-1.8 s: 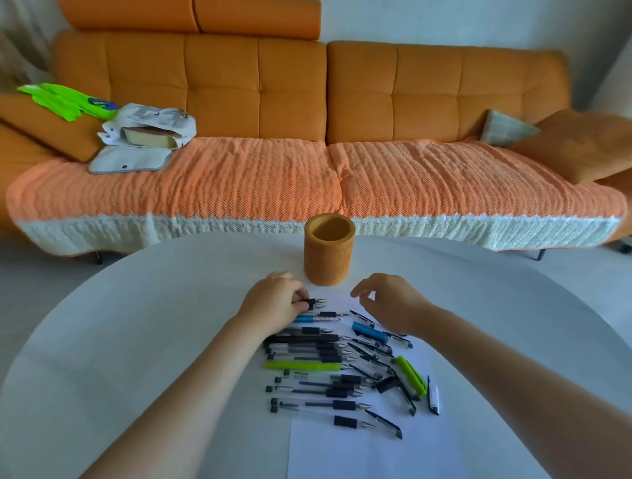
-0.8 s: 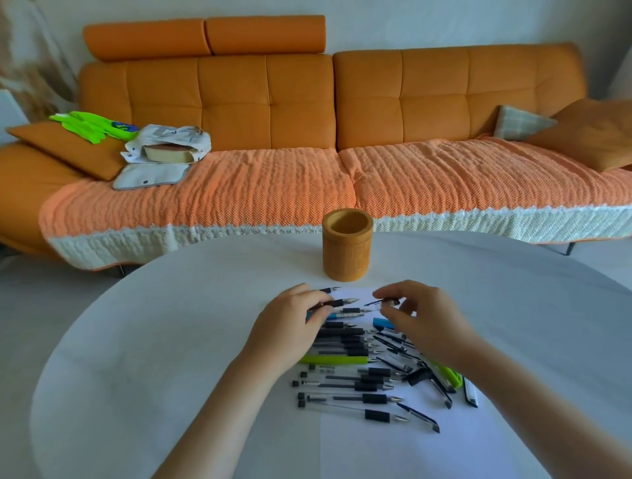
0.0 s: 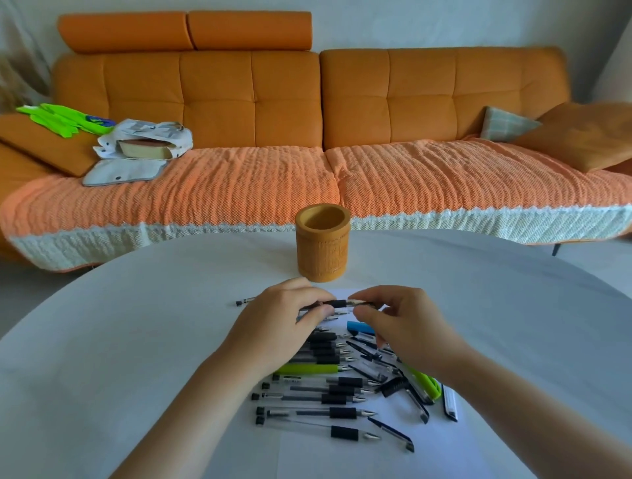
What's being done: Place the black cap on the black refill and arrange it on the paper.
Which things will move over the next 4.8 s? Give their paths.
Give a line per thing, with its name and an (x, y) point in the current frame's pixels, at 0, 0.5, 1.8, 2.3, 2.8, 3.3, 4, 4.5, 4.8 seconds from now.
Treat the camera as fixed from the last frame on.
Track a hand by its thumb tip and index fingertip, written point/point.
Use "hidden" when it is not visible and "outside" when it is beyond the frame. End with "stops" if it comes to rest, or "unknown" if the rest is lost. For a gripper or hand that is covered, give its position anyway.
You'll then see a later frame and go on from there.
clear pen with black grip: (326, 304) (320, 302) (354, 290) (355, 312) stops
clear cap with black clip: (367, 303) (370, 297) (391, 286) (381, 310) stops
clear pen with black grip: (265, 297) (265, 297) (265, 297) (277, 287) (332, 294) (341, 297) (346, 303) (346, 303) (345, 298)
clear cap with black clip: hidden hidden (395, 323) (395, 323) (392, 307) (390, 289) (379, 298) (366, 301) (385, 293)
left hand: (329, 303)/(338, 297) (324, 301)/(333, 291) (272, 285)/(278, 269) (265, 282)/(271, 280) (320, 287)/(323, 285) (334, 296)/(335, 293) (337, 299)/(344, 291) (337, 303)/(342, 298) (314, 297)/(320, 279)
right hand: (359, 305)/(351, 301) (359, 296)/(350, 293) (379, 283)/(375, 281) (370, 297)/(368, 290) (390, 310)/(390, 310) (389, 286)/(378, 281) (370, 299)/(366, 302) (360, 295)/(362, 311) (373, 291)/(371, 292)

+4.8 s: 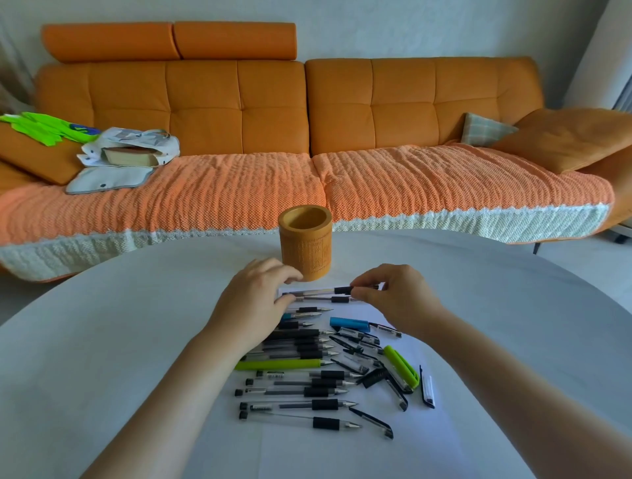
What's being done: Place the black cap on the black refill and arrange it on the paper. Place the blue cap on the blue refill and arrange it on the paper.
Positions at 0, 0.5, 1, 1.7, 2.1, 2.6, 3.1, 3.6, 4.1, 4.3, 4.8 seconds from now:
clear pen with black grip: (302, 310) (302, 310) (301, 313) (315, 297) (317, 301) (315, 304) (317, 297) (327, 303) (336, 309) (336, 309) hidden
clear cap with black clip: (386, 329) (386, 329) (386, 329) (374, 287) (354, 293) (350, 298) (339, 295) (366, 300) hidden hidden hidden
blue pen: (290, 316) (290, 316) hidden hidden hidden hidden hidden (277, 314) (284, 310) (290, 306) (291, 304)
blue pen cap: (350, 324) (350, 324) (350, 324) (350, 324) (350, 324) (350, 324) (350, 324) (350, 324) (350, 324) (350, 324) (345, 311)
left hand: (297, 294)/(302, 277) (292, 302)/(298, 298) (294, 309)/(298, 301) (307, 297)/(314, 289) (312, 302)/(318, 296) (311, 305)/(317, 309) (314, 300)/(317, 297) (277, 307)/(287, 295) (279, 307)/(285, 304) (284, 302)/(290, 301) (292, 299)/(299, 298)
right hand: (354, 287)/(352, 288) (355, 302)/(361, 299) (375, 312)/(367, 310) (377, 286)/(375, 292) (356, 289)/(348, 293) (344, 301)/(336, 298) (338, 296)/(331, 297) (355, 302)/(361, 298) (352, 306)/(355, 300) (353, 300)/(353, 302) (351, 308)/(349, 308)

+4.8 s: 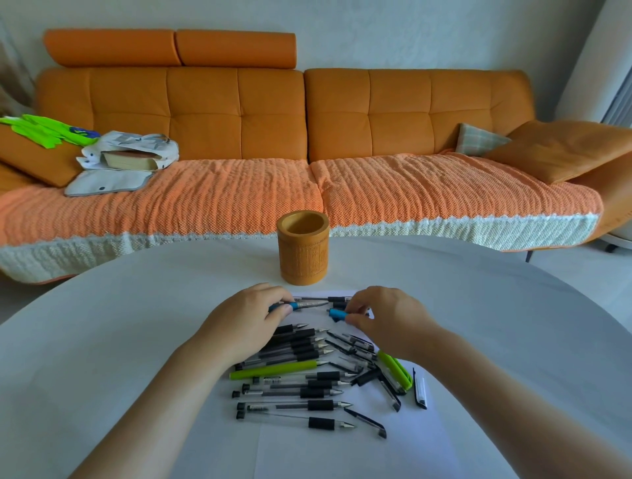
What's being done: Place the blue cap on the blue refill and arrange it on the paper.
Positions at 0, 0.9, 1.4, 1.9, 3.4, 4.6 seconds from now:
blue pen: (288, 306) (303, 308) (306, 308) (303, 312) (317, 324) (317, 324)
blue pen cap: (341, 314) (329, 306) (327, 307) (330, 312) (343, 319) (343, 319)
clear pen with black grip: (281, 329) hidden hidden hidden (292, 308) (308, 317)
clear cap with black clip: hidden hidden hidden hidden (347, 308) (332, 316)
left hand: (289, 301)/(296, 301) (302, 305)/(310, 300) (304, 307)/(315, 302) (306, 315)/(313, 290) (287, 306)/(297, 305) (308, 319)/(305, 325)
right hand: (347, 311)/(345, 311) (335, 302)/(327, 300) (339, 301)/(332, 311) (336, 310)/(329, 309) (346, 304)/(341, 311) (332, 311)/(322, 315)

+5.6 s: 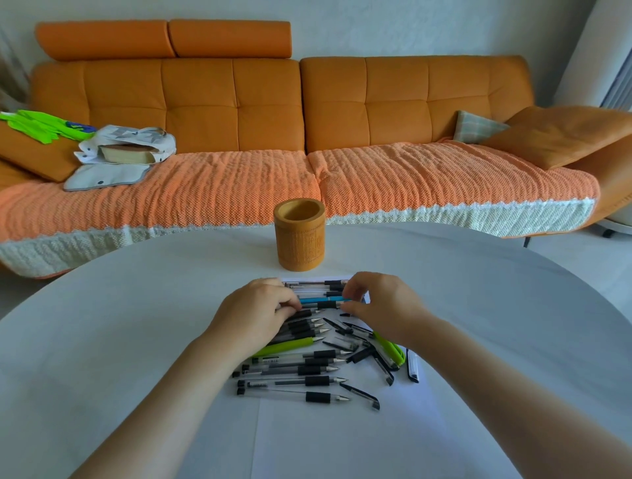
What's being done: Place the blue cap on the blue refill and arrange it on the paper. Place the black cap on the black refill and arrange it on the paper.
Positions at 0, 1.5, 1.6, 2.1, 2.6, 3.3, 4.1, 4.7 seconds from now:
clear pen with black grip: (296, 314) (296, 299) (293, 299) (292, 303) (284, 299) (303, 304) (310, 301) (320, 309)
clear cap with black clip: hidden (346, 289) (346, 293) (337, 296) (349, 289) (327, 303) (341, 301) (347, 314)
left hand: (297, 305)/(303, 304) (290, 295)/(304, 289) (286, 297)/(301, 291) (288, 302)/(301, 294) (280, 296)/(293, 290) (296, 303)/(304, 307) (294, 302)/(310, 283) (284, 317)/(293, 313)
right hand: (342, 300)/(344, 296) (351, 284)/(339, 283) (350, 290)/(338, 284) (334, 305)/(325, 291) (347, 292)/(337, 282) (325, 303)/(320, 302) (336, 295)/(328, 294) (350, 312)/(349, 310)

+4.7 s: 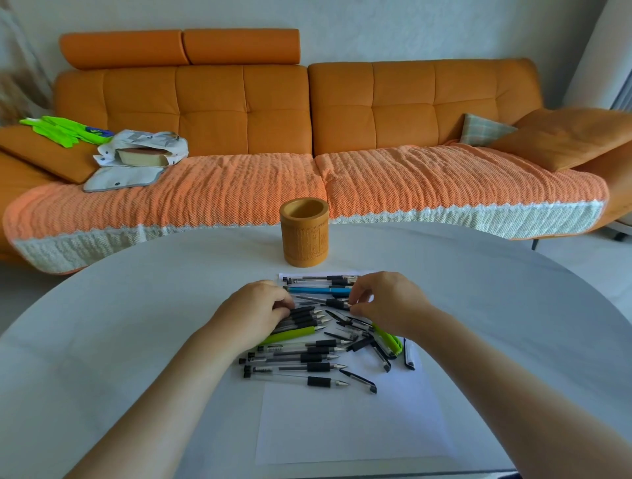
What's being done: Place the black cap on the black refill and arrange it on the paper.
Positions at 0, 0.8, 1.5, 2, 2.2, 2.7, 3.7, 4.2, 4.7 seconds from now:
solid black pen: (298, 311) (297, 307) (306, 298) (307, 298) (308, 298) (310, 297) (322, 294) (305, 304) (309, 312)
solid black pen cap: (359, 344) (359, 344) (356, 342) (352, 309) (352, 292) (344, 293) (335, 294) (335, 305) hidden
left hand: (289, 307)/(297, 304) (292, 308)/(299, 304) (306, 297)/(315, 292) (305, 297)/(315, 290) (305, 296)/(315, 290) (308, 296)/(316, 289) (319, 295)/(325, 291) (288, 304)/(297, 300) (298, 307)/(295, 304)
right hand: (350, 305)/(350, 302) (353, 296)/(347, 299) (353, 335)/(353, 335) (350, 312)/(352, 309) (352, 292)/(347, 291) (342, 293)/(338, 291) (340, 287)/(335, 296) (342, 308)/(339, 312) (346, 312)/(340, 314)

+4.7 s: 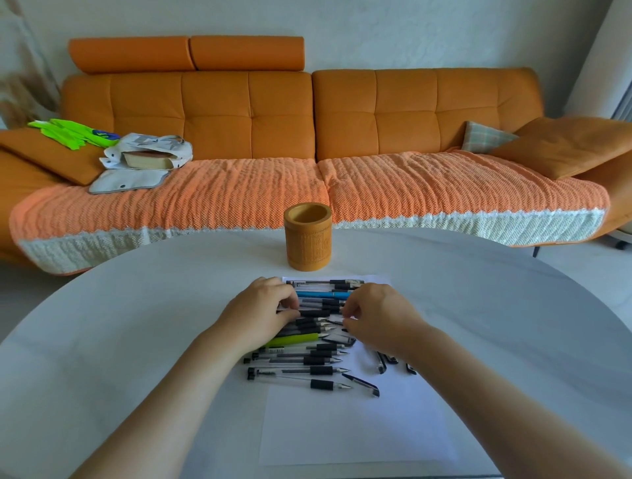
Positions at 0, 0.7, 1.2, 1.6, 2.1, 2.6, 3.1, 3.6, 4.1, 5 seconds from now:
clear pen with black grip: (300, 321) (307, 307) (309, 304) (307, 302) (314, 302) (316, 305) (306, 312) (310, 317) (310, 317) hidden
clear cap with black clip: hidden (351, 305) (342, 301) (347, 298) (338, 300) (335, 307) (329, 314) (329, 320) stops
clear pen with black grip: hidden (302, 327) (302, 327) (302, 327) (302, 327) (302, 327) (302, 327) (302, 327) (303, 323) (311, 308)
clear cap with black clip: hidden hidden hidden hidden hidden hidden (360, 324) (357, 324) (353, 299) (337, 305)
left hand: (302, 311)/(299, 307) (306, 307)/(303, 303) (310, 305)/(308, 300) (308, 305)/(306, 300) (311, 301)/(310, 311) (315, 307)/(323, 304) (299, 312)/(309, 304) (304, 317)/(305, 314) (304, 321)/(306, 316) (309, 306)/(310, 305)
right hand: (349, 316)/(343, 318) (355, 300)/(344, 298) (344, 299)/(334, 297) (350, 295)/(340, 294) (339, 301)/(332, 299) (336, 304)/(328, 310) (361, 309)/(353, 312) (356, 321)/(356, 322) (355, 293)/(349, 303) (333, 305)/(327, 305)

